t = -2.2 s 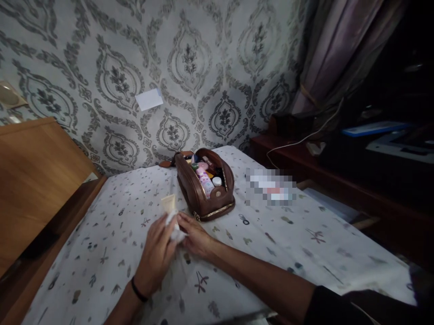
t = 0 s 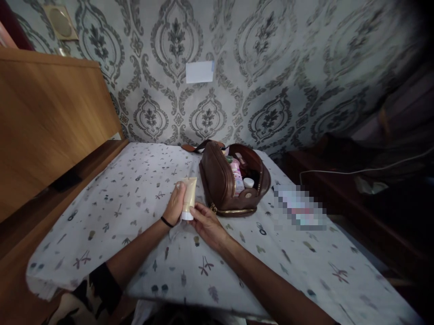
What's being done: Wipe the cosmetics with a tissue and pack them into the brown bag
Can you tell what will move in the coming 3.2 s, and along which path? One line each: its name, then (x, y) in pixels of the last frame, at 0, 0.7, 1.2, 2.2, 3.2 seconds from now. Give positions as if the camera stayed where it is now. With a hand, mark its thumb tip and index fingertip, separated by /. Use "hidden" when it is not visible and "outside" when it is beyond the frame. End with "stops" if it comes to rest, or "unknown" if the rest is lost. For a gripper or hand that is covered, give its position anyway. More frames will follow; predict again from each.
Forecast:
cream cosmetic tube with white cap: (189, 199) (194, 196) (192, 196) (219, 170) (238, 162)
white tissue: (180, 186) (198, 208) (158, 196) (160, 199) (160, 199)
left hand: (182, 181)/(191, 185) (187, 228)/(203, 220) (158, 205)/(162, 204) (226, 154)/(215, 149) (240, 146)/(240, 146)
right hand: (190, 207)/(187, 206) (197, 202)/(196, 202) (199, 200)/(194, 203) (222, 188)/(199, 194) (212, 193)/(196, 198)

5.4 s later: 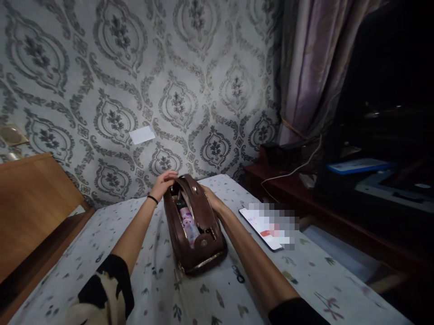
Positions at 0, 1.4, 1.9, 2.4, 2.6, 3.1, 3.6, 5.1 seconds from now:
left hand: (174, 182)/(177, 175) (185, 222)/(186, 200) (195, 236)/(190, 211) (196, 242)/(191, 216) (205, 250)/(191, 215) (200, 244)/(191, 216) (200, 244)/(190, 216) unknown
right hand: (191, 185)/(186, 185) (189, 197)/(184, 194) (190, 198)/(183, 194) (194, 191)/(186, 187) (194, 191)/(187, 188) (195, 190)/(186, 186) (196, 201)/(195, 192) (203, 237)/(204, 214)

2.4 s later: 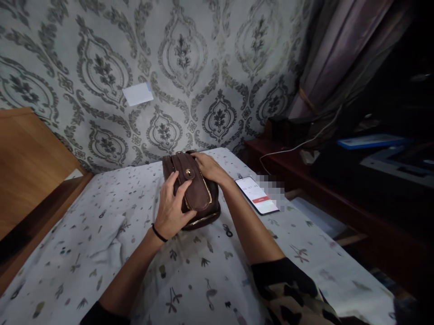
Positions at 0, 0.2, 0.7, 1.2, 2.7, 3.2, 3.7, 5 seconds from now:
left hand: (195, 204)/(192, 180) (202, 210)/(191, 180) (199, 206)/(191, 181) (198, 206)/(190, 180) unknown
right hand: (194, 159)/(187, 155) (195, 159)/(187, 156) (196, 158)/(187, 154) (197, 167)/(196, 160) (201, 200)/(205, 180) (201, 199)/(205, 178) (202, 198)/(206, 178) (172, 178)/(181, 164)

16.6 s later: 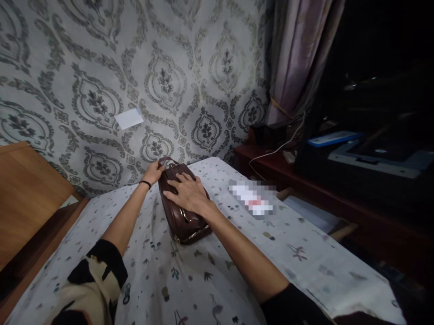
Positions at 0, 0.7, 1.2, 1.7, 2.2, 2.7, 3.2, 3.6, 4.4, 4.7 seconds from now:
left hand: (165, 166)/(165, 167) (166, 168)/(167, 167) (173, 168)/(169, 165) (178, 161)/(176, 163) (179, 162)/(176, 163) (180, 163)/(175, 165) (180, 164)/(175, 166) (180, 164)/(175, 166) (176, 167)/(174, 165) (166, 168)/(162, 172)
right hand: (164, 192)/(168, 182) (165, 191)/(169, 181) (165, 191)/(169, 182) (167, 192)/(174, 179) (168, 193)/(175, 184) (167, 191)/(176, 186) (167, 190)/(175, 185) (169, 188)/(175, 183) (169, 188)/(174, 184) (169, 188)/(169, 180)

